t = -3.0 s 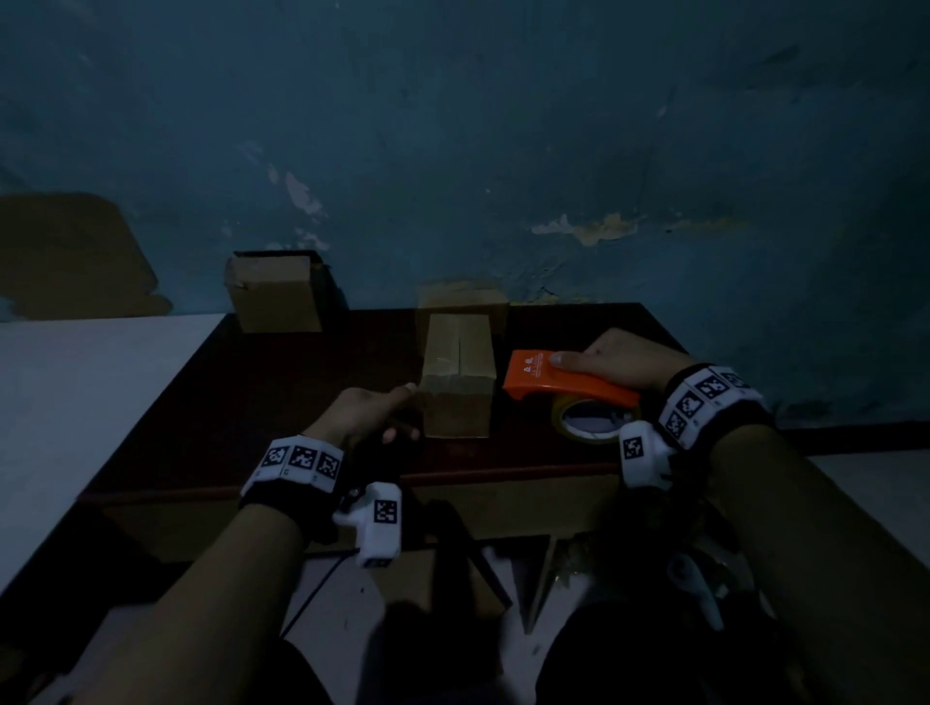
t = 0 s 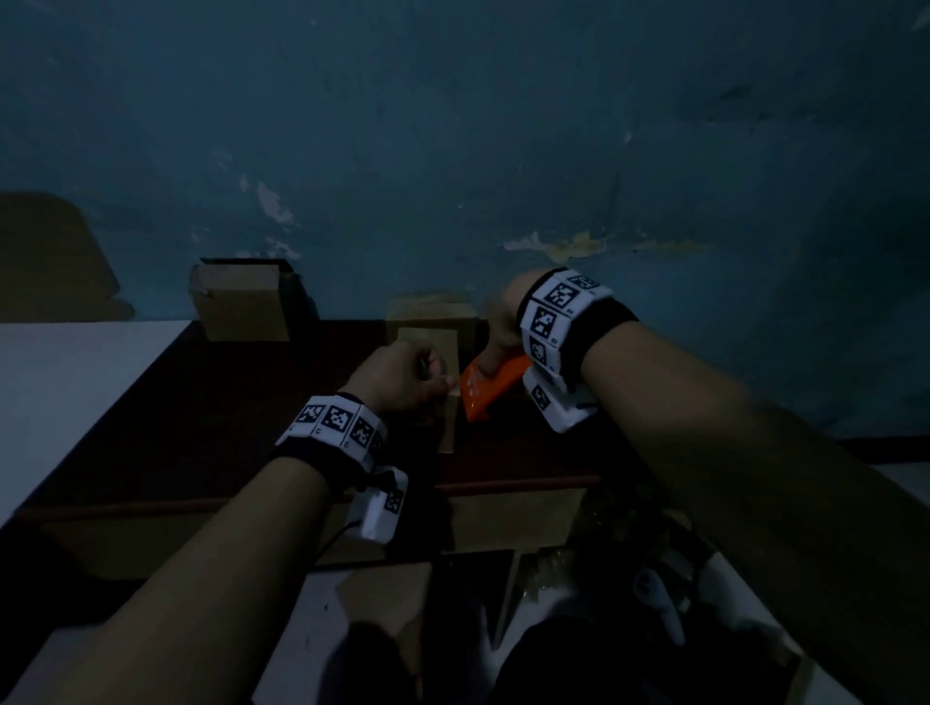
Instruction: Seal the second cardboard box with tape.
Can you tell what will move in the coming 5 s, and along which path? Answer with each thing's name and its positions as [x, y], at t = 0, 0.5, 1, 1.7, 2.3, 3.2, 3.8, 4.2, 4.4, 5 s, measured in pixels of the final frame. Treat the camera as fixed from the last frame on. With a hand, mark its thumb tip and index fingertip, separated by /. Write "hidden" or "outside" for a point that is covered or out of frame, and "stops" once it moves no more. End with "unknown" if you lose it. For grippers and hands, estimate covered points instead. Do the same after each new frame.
orange tape dispenser: hidden [552, 373] [496, 377] [514, 384] stops
left hand: [452, 381]/[437, 380] [450, 383]/[436, 383] [450, 376]/[439, 378] [394, 312]/[406, 313] [379, 337]/[405, 329] [366, 370]/[387, 353] [387, 397]/[396, 371] [394, 402]/[393, 376] [397, 402]/[392, 377] [402, 404]/[391, 380]

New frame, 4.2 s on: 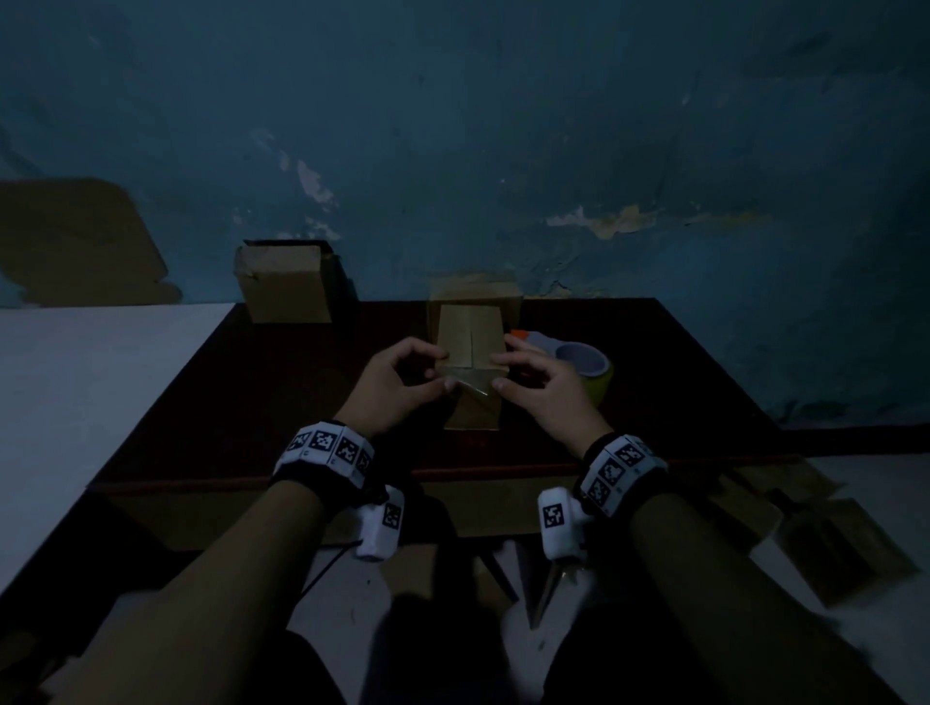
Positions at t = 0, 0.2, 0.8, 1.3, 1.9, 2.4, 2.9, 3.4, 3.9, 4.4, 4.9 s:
left hand: [447, 383]/[444, 357] [449, 384]/[443, 359] [454, 385]/[441, 362] [455, 385]/[440, 360] [463, 388]/[439, 359] [454, 356]/[443, 362] [461, 377]/[439, 362] [461, 382]/[439, 362] [455, 381]/[439, 363] [467, 386]/[439, 366] [465, 383]/[441, 364]
right hand: [494, 384]/[490, 361] [491, 382]/[490, 363] [486, 380]/[491, 365] [490, 383]/[491, 365] [485, 397]/[486, 367] [486, 358]/[489, 368] [476, 380]/[493, 366] [491, 368]/[490, 363] [482, 383]/[490, 364] [471, 381]/[490, 367] [473, 375]/[486, 365]

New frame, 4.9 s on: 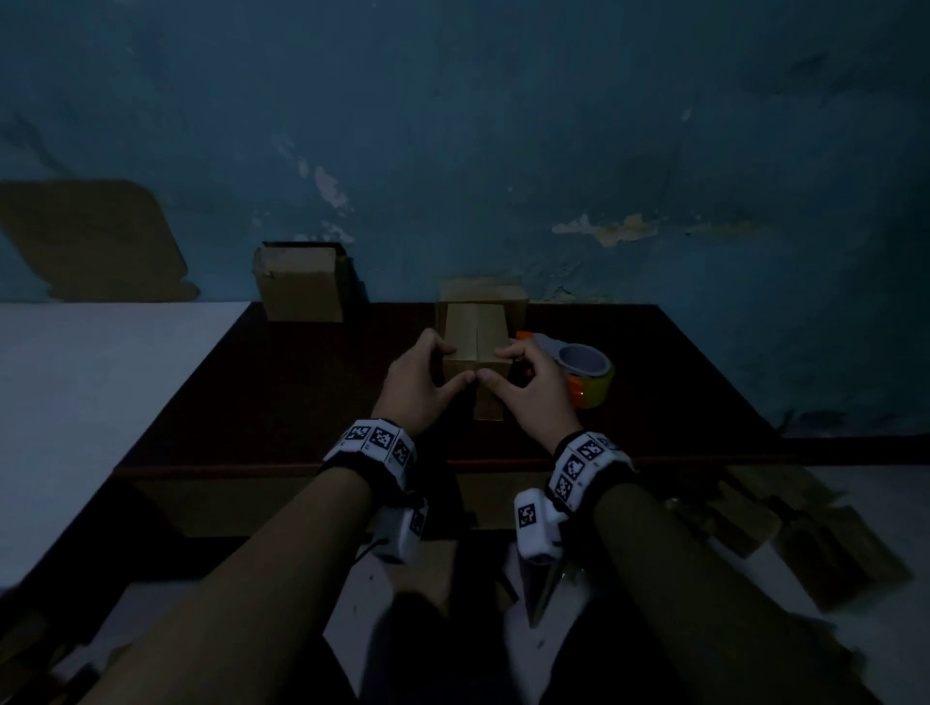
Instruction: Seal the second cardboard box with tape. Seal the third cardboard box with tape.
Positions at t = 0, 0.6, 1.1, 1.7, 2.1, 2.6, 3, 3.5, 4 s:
small brown cardboard box: [477, 359] [417, 342] [380, 324] [381, 299] [401, 293] [388, 280] [379, 279] stops
small taped cardboard box: [482, 297] [482, 297] [478, 300] [481, 309] [480, 307] [479, 307] [477, 305] [450, 328] [447, 358]
left hand: [473, 378]/[452, 359] [421, 386]/[395, 341] [368, 340]/[352, 308] [373, 316]/[363, 287] [393, 311]/[391, 284] [388, 316]/[387, 270] [440, 324]/[433, 276] [432, 368]/[422, 313] [414, 383]/[414, 323]
right hand: [482, 370]/[494, 361] [439, 350]/[426, 343] [438, 315]/[434, 297] [460, 308]/[460, 279] [459, 306]/[460, 282] [460, 307]/[460, 284] [457, 308]/[456, 284] [425, 346]/[423, 306] [472, 347]/[482, 324]

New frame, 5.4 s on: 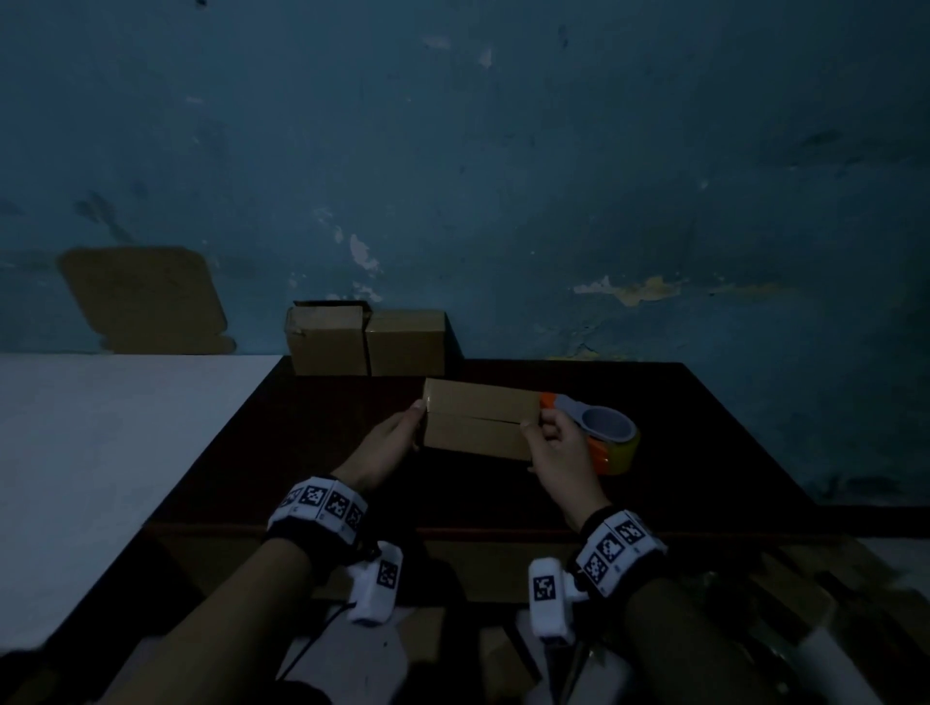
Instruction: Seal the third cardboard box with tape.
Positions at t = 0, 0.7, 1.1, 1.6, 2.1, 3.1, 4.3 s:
small taped cardboard box: [482, 422] [476, 425] [460, 410] [474, 372] [478, 351] [481, 338] [481, 338]
worn cardboard box: [327, 339] [327, 339] [327, 339] [327, 339] [327, 339] [309, 335] [494, 442]
left hand: [423, 393]/[436, 415] [418, 405]/[434, 418] [425, 409]/[412, 400] [450, 384]/[436, 360] [453, 374]/[434, 354] [333, 337]/[324, 310] [516, 436]/[514, 398]
right hand: [522, 417]/[523, 416] [519, 420]/[524, 414] [504, 421]/[516, 416] [503, 401]/[518, 384] [486, 377]/[529, 362] [470, 379]/[486, 362] [530, 403]/[520, 402]

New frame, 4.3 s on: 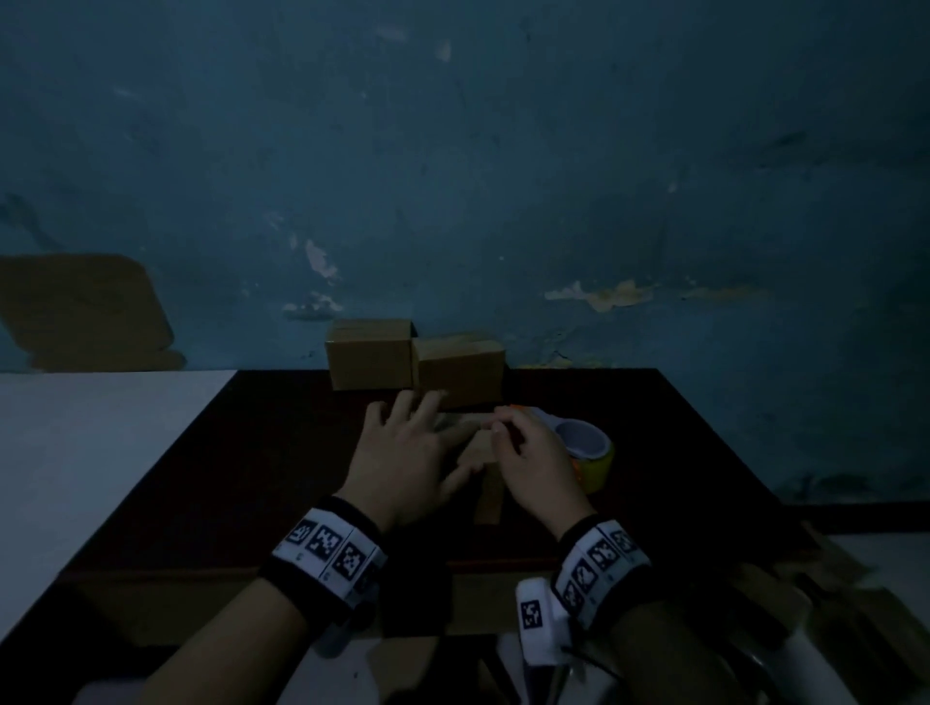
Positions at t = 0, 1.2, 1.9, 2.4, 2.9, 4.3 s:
orange tape dispenser: [575, 448] [463, 390] [460, 387] [479, 396] [477, 401] [465, 406]
left hand: [480, 461]/[478, 418] [403, 414]/[422, 418] [394, 379]/[411, 401] [387, 396]/[397, 428] [385, 425]/[399, 448] [393, 447]/[403, 416]
right hand: [496, 422]/[486, 420] [460, 349]/[455, 358] [452, 342]/[451, 352] [453, 357]/[469, 377] [451, 363]/[481, 390] [431, 366]/[469, 388]

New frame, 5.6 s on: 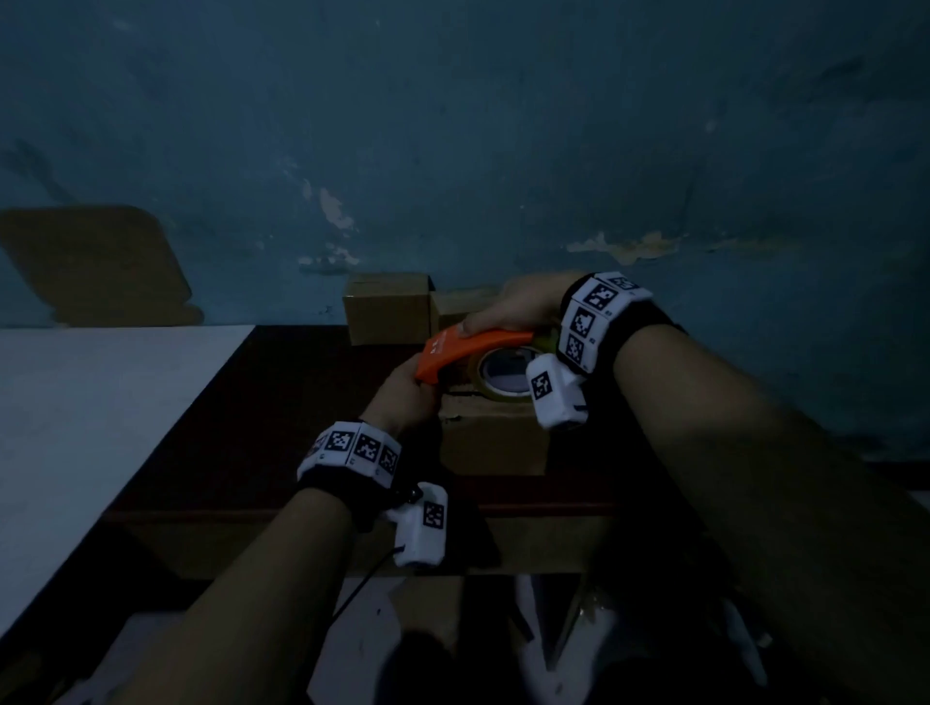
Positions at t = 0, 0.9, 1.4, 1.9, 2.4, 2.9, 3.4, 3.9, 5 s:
orange tape dispenser: [484, 362] [653, 392] [679, 407] [637, 408] [606, 424] [593, 377] [581, 396] [603, 402] [603, 402]
left hand: [439, 380]/[449, 361] [448, 368]/[458, 372] [449, 369]/[459, 373] [451, 367]/[460, 371] [452, 367]/[463, 370] [451, 366]/[462, 370] [448, 366]/[451, 355] [497, 416]/[502, 380] [457, 393]/[442, 372]
right hand: [455, 329]/[497, 335] [631, 356]/[671, 389] [663, 382]/[677, 406] [603, 391]/[653, 397] [576, 409]/[609, 393] [587, 373]/[615, 380] [589, 375]/[602, 374] [501, 411]/[489, 396] [534, 396]/[553, 368]

